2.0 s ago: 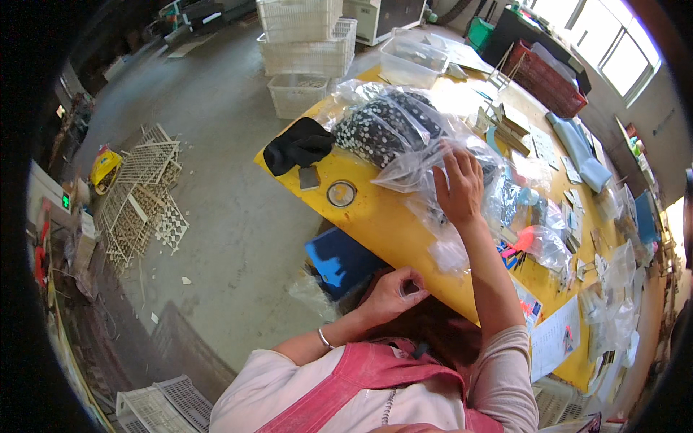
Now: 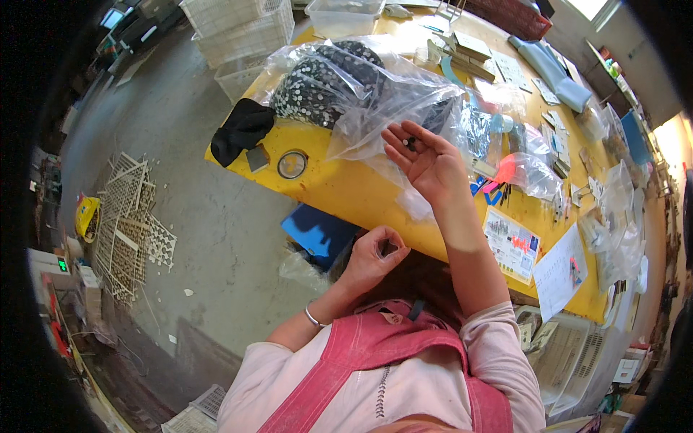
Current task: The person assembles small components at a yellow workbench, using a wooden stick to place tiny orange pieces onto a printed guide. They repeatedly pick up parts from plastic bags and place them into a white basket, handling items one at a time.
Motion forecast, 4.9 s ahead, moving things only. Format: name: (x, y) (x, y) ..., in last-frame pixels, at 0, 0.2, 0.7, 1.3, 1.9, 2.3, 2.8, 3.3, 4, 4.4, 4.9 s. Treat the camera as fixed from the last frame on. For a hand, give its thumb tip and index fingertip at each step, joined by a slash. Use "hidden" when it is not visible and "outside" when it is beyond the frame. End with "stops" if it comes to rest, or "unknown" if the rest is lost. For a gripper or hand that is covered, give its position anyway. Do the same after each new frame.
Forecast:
small zip bag of mixed parts: (387, 248) (388, 248) (395, 245) (431, 250) (465, 275) (484, 276) (500, 287) (499, 299) (514, 301) (557, 303) (576, 277)
handful of small black round parts: (410, 143) (416, 158) (428, 190) (447, 251) hidden hidden hidden hidden hidden hidden hidden
left hand: (409, 251)/(400, 246) (410, 250)/(400, 246) (417, 248)/(409, 243) (448, 257)/(444, 243) (479, 278)/(484, 274) (493, 257)/(492, 257) (506, 272)/(504, 271) (514, 292)/(512, 291) (531, 288)/(528, 291) (528, 290)/(530, 283) (485, 271)/(486, 262)
right hand: (421, 130)/(404, 125) (425, 148)/(411, 137) (453, 172)/(429, 164) (480, 243)/(450, 221) (484, 272)/(487, 270) (501, 274)/(498, 275) (513, 286)/(510, 285) (516, 299)/(513, 299) (524, 316)/(522, 318) (571, 312)/(568, 310) (585, 295)/(585, 294)

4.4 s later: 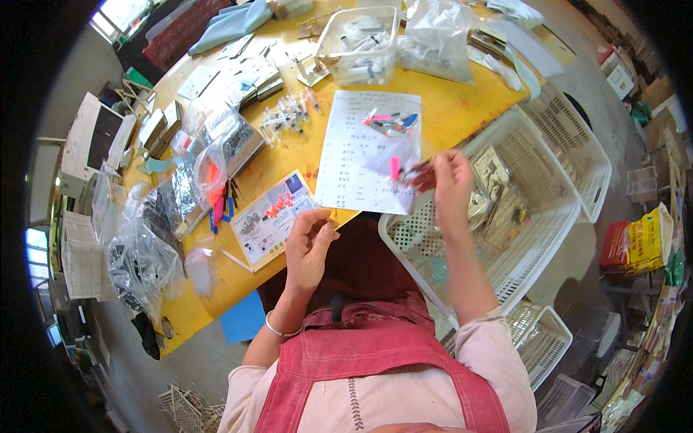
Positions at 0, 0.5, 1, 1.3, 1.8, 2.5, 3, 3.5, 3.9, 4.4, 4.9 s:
small zip bag of mixed parts: (407, 173) (404, 120) stops
small empty clear zip bag: hidden hidden hidden (205, 271) (239, 279) (262, 289) (269, 288) (278, 286) (274, 280) (291, 262) (282, 275)
left hand: (328, 226)/(328, 214) (277, 262)/(274, 253) (208, 273)/(201, 270) (208, 272)/(202, 271) (231, 291)/(226, 287) (260, 301)/(263, 300) (268, 298)/(271, 301) (279, 291)/(277, 295) (276, 285)/(261, 273) (278, 279)/(278, 272) (269, 273)/(272, 268)
right hand: (439, 156)/(433, 158) (459, 107)/(461, 104) (411, 137)/(409, 130) (373, 176)/(370, 167) (252, 268)/(255, 267) (270, 303)/(276, 302) (277, 303)/(287, 302) (290, 292)/(285, 289) (290, 298)/(288, 294) (295, 274)/(297, 271) (291, 281)/(295, 282)

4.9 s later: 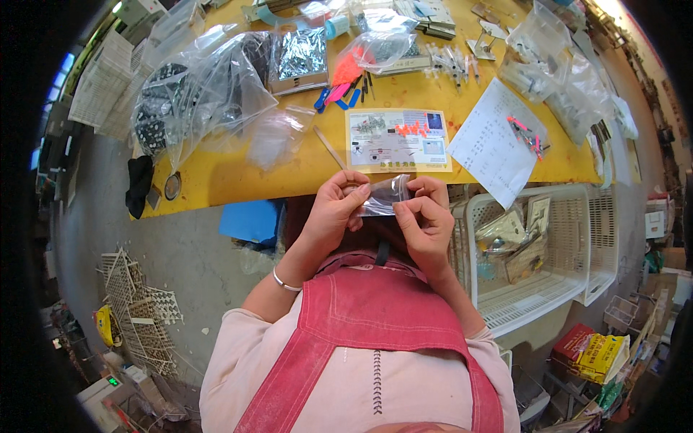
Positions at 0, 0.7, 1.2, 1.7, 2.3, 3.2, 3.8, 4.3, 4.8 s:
small empty clear zip bag: (384, 196) (367, 205) (332, 212) (311, 210) (318, 216) (329, 221) (333, 222) stops
thin wooden stick: (330, 148) (330, 148) (330, 148) (330, 148) (331, 141) (383, 131) (384, 138) (381, 142) (381, 144)
left hand: (367, 187)/(367, 183) (366, 224)/(364, 182) (355, 220)/(346, 200) (340, 216)/(326, 200) (338, 222)/(326, 212) (350, 227)/(339, 217) (356, 228)/(343, 219) stops
right hand: (397, 207)/(400, 210) (369, 218)/(373, 214) (336, 226)/(338, 220) (310, 191)/(313, 186) (341, 159)/(347, 160) (402, 148)/(402, 143) (403, 151)/(403, 151) stops

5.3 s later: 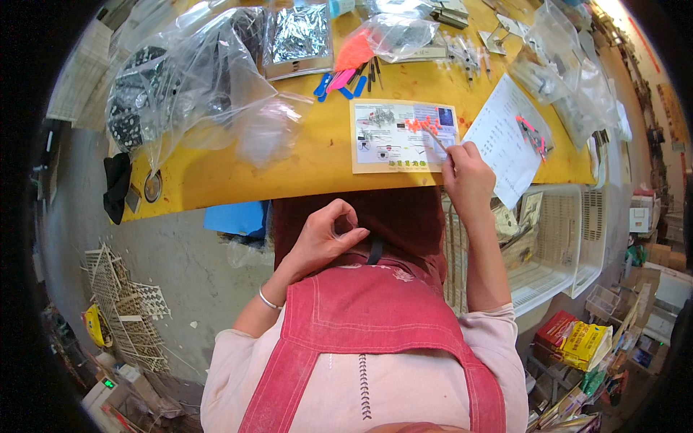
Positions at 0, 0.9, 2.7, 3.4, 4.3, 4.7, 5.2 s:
thin wooden stick: (437, 141) (424, 141) (429, 138) (421, 136) (420, 141) (422, 145) (423, 148)
cluster of tiny orange pieces: (415, 124) (415, 124) (415, 124) (410, 127) (407, 135) stops
right hand: (447, 160)/(452, 158) (437, 160)/(442, 157) (440, 151)/(444, 151) (439, 149)/(442, 149) (437, 159)/(442, 155) (438, 161)/(443, 157) (438, 164)/(444, 162)

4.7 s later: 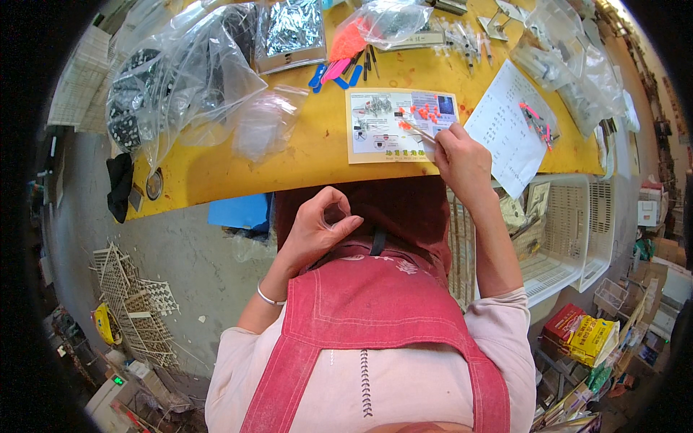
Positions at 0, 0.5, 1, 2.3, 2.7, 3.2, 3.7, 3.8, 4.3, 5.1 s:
thin wooden stick: (422, 133) (423, 137) (422, 138) (420, 135) (417, 138) (415, 140) (417, 139) (418, 140) (423, 138) (430, 121)

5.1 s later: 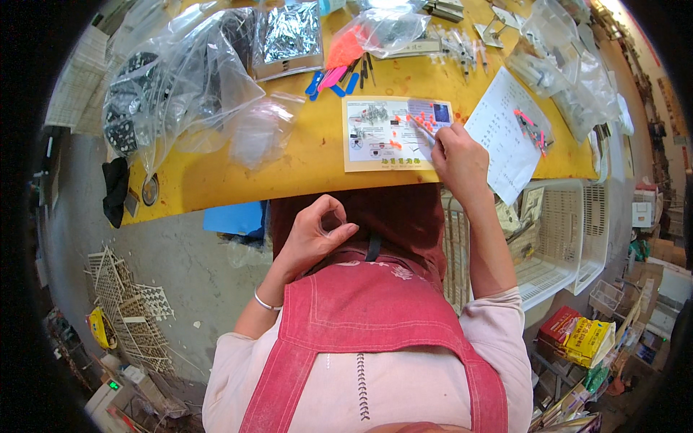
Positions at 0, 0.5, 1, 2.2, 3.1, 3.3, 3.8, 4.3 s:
thin wooden stick: (424, 129) (418, 127) (412, 125) (412, 133) (420, 153) (420, 157) (427, 151) (433, 139)
cluster of tiny orange pieces: (412, 118) (403, 119) (398, 123) (395, 129) stops
right hand: (437, 147)/(443, 144) (432, 139)/(435, 138) (433, 140)/(434, 137) (432, 147)/(434, 145) (441, 172)/(442, 169) (437, 174)/(442, 173) (444, 170)/(447, 169) (444, 152)/(447, 153)

